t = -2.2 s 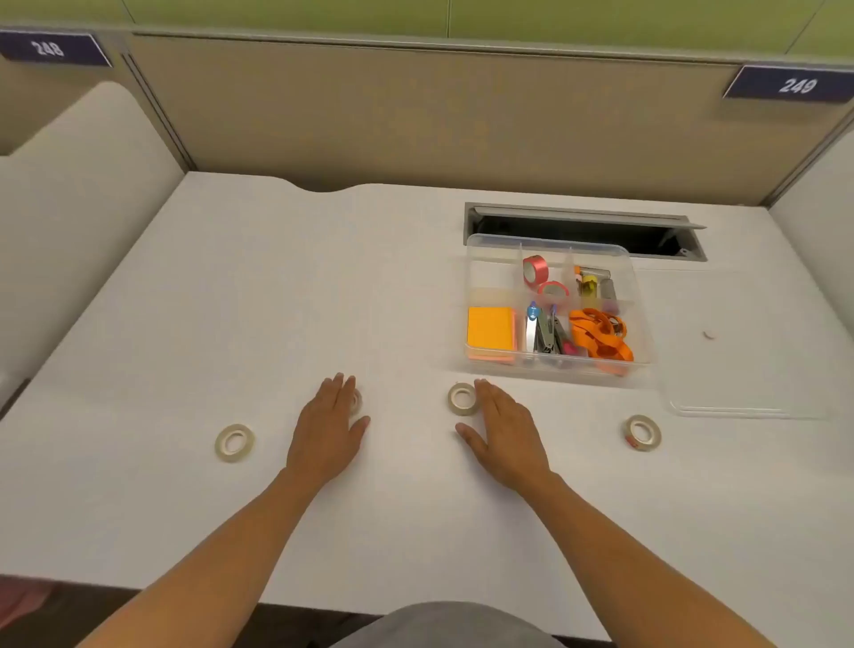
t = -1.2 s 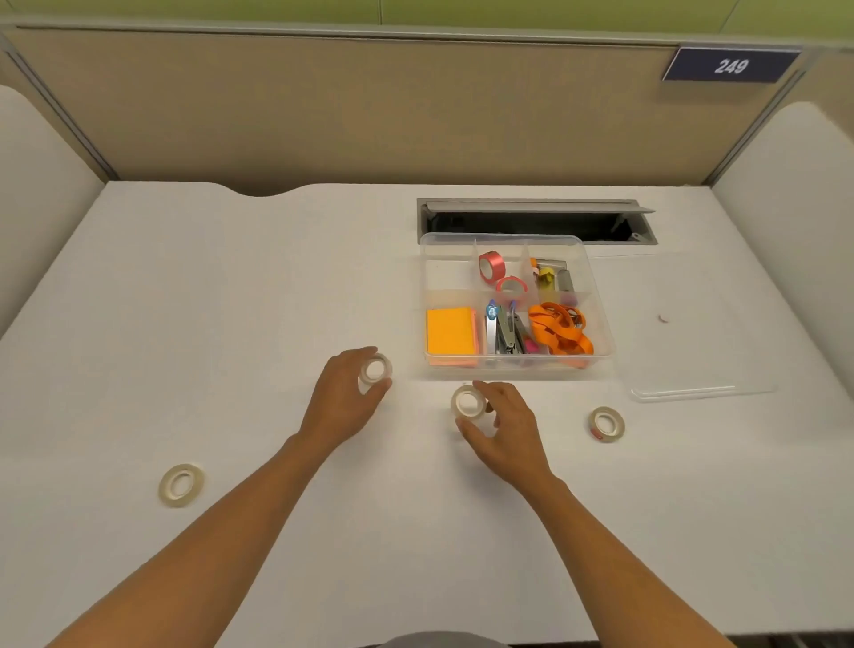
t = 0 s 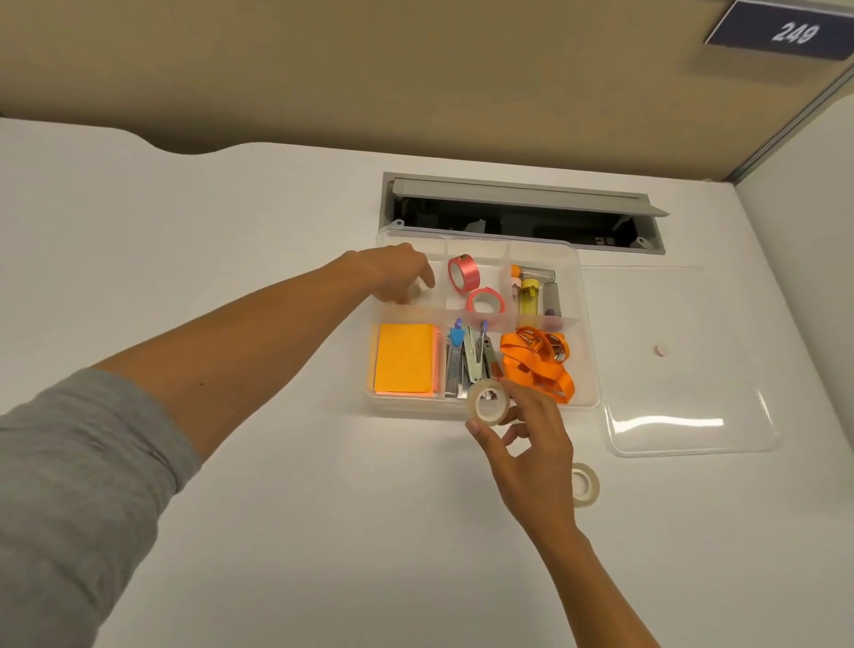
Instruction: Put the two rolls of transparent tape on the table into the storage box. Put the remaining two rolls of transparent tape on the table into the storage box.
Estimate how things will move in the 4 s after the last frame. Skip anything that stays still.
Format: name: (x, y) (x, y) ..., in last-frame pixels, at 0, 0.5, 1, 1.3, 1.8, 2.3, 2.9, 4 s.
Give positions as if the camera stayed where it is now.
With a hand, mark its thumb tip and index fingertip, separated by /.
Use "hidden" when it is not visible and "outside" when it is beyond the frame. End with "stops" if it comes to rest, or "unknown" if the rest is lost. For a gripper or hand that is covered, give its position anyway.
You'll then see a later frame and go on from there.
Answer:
small transparent tape roll: (488, 401) (456, 313) (413, 279) (406, 289) stops
transparent tape roll with red tab: (580, 484) (580, 484) (580, 484) (580, 484) (580, 484) (580, 484) (580, 484) (441, 493)
left hand: (410, 294)/(431, 279) (327, 325)/(328, 304) (343, 388)/(338, 356) (342, 387)/(337, 354) (342, 386)/(338, 354) (343, 386)/(338, 354) (342, 390)/(337, 358) (160, 503)/(145, 476)
right hand: (470, 423)/(496, 382) (445, 333)/(459, 293) (420, 294)/(401, 260) (416, 295)/(391, 273) (417, 304)/(387, 281) (419, 304)/(384, 279) (513, 334)/(526, 301) (416, 508)/(437, 468)

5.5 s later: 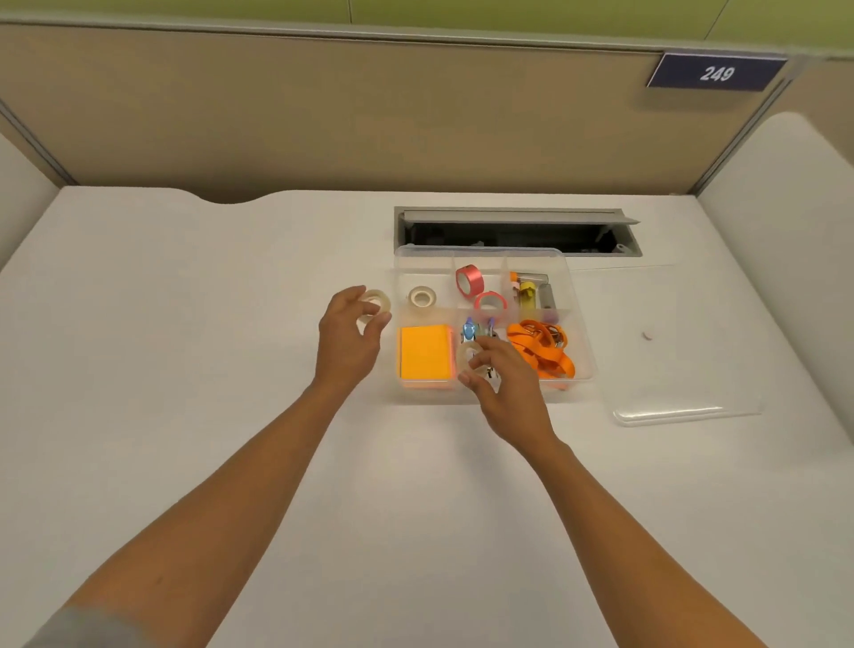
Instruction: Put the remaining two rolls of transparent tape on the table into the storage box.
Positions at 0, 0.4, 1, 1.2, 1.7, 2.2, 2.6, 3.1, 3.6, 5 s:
yellowish transparent tape roll: (375, 305) (427, 261) hidden hidden hidden hidden hidden (420, 276) (420, 276) hidden
transparent tape roll with red tab: (476, 361) (490, 330) (472, 328) (466, 327) (463, 327) (463, 319) (467, 318) (458, 284) (425, 269) (422, 279)
left hand: (386, 315)/(380, 312) (431, 266)/(420, 259) (437, 271)/(415, 269) (437, 273)/(415, 272) (442, 275)/(419, 275) (434, 290)/(442, 280) (431, 300)/(436, 290) (376, 268)/(378, 259) (373, 322)/(367, 307) (376, 322)/(373, 312)
right hand: (462, 374)/(468, 368) (486, 341)/(486, 337) (470, 346)/(469, 334) (461, 345)/(464, 334) (458, 342)/(461, 332) (458, 333)/(461, 325) (462, 333)/(465, 324) (459, 299)/(460, 292) (433, 276)/(430, 266) (461, 266)/(462, 254)

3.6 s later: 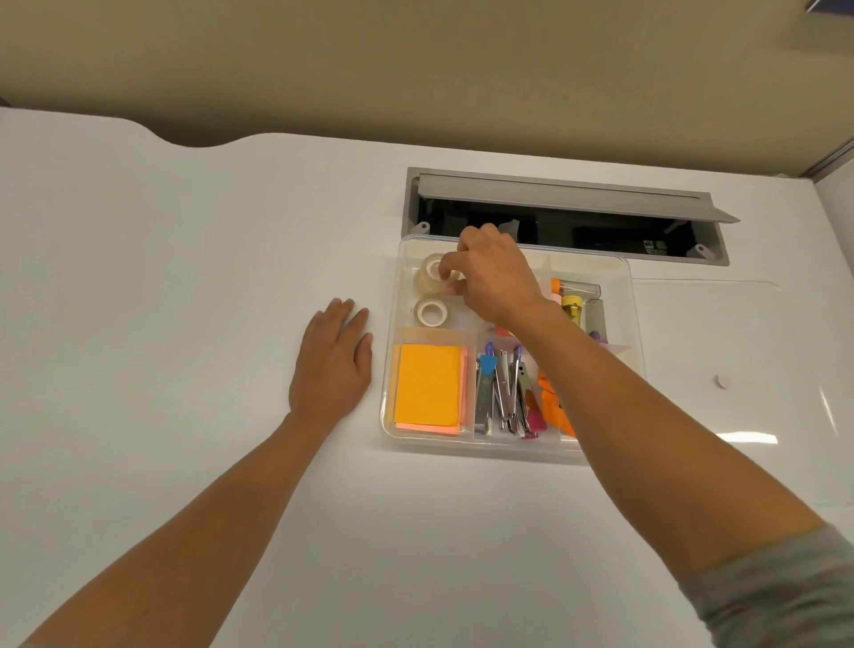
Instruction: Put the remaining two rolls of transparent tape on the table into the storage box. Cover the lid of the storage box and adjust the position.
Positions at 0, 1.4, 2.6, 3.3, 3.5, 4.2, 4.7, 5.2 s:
clear plastic box lid: (731, 387) (731, 387) (729, 391) (823, 357) (836, 271) (468, 375) (486, 356) (497, 341)
left hand: (363, 336)/(358, 311) (366, 338)/(364, 320) (400, 438)/(395, 382) (380, 404)/(382, 375) (328, 377)/(336, 353) (262, 365)/(329, 369) (311, 430)/(328, 390) (364, 404)/(370, 369)
right hand: (447, 282)/(444, 266) (487, 283)/(489, 263) (709, 520)/(706, 518) (797, 488)/(853, 484) (837, 456)/outside (652, 446)/(661, 463) (685, 420)/(709, 377) (660, 417)/(658, 414)

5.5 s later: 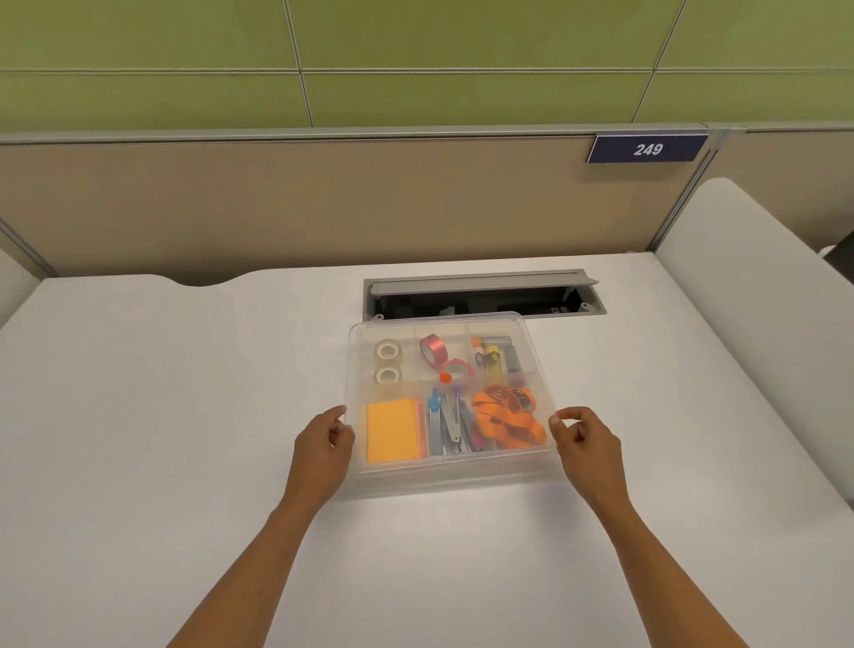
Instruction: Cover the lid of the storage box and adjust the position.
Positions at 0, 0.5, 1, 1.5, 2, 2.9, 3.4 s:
clear plastic box lid: (448, 389) (449, 387) (455, 385) (453, 383) (452, 384) (455, 382) (457, 373)
left hand: (344, 426)/(347, 408) (347, 423)/(345, 408) (356, 417)/(356, 405) (357, 419)/(356, 406) (358, 417)/(355, 404) (393, 336)/(367, 315) (399, 331)/(370, 305)
right hand: (554, 418)/(556, 421) (558, 409)/(558, 413) (559, 410)/(558, 415) (559, 414)/(557, 422) (560, 413)/(559, 429) (506, 332)/(521, 314) (508, 317)/(525, 297)

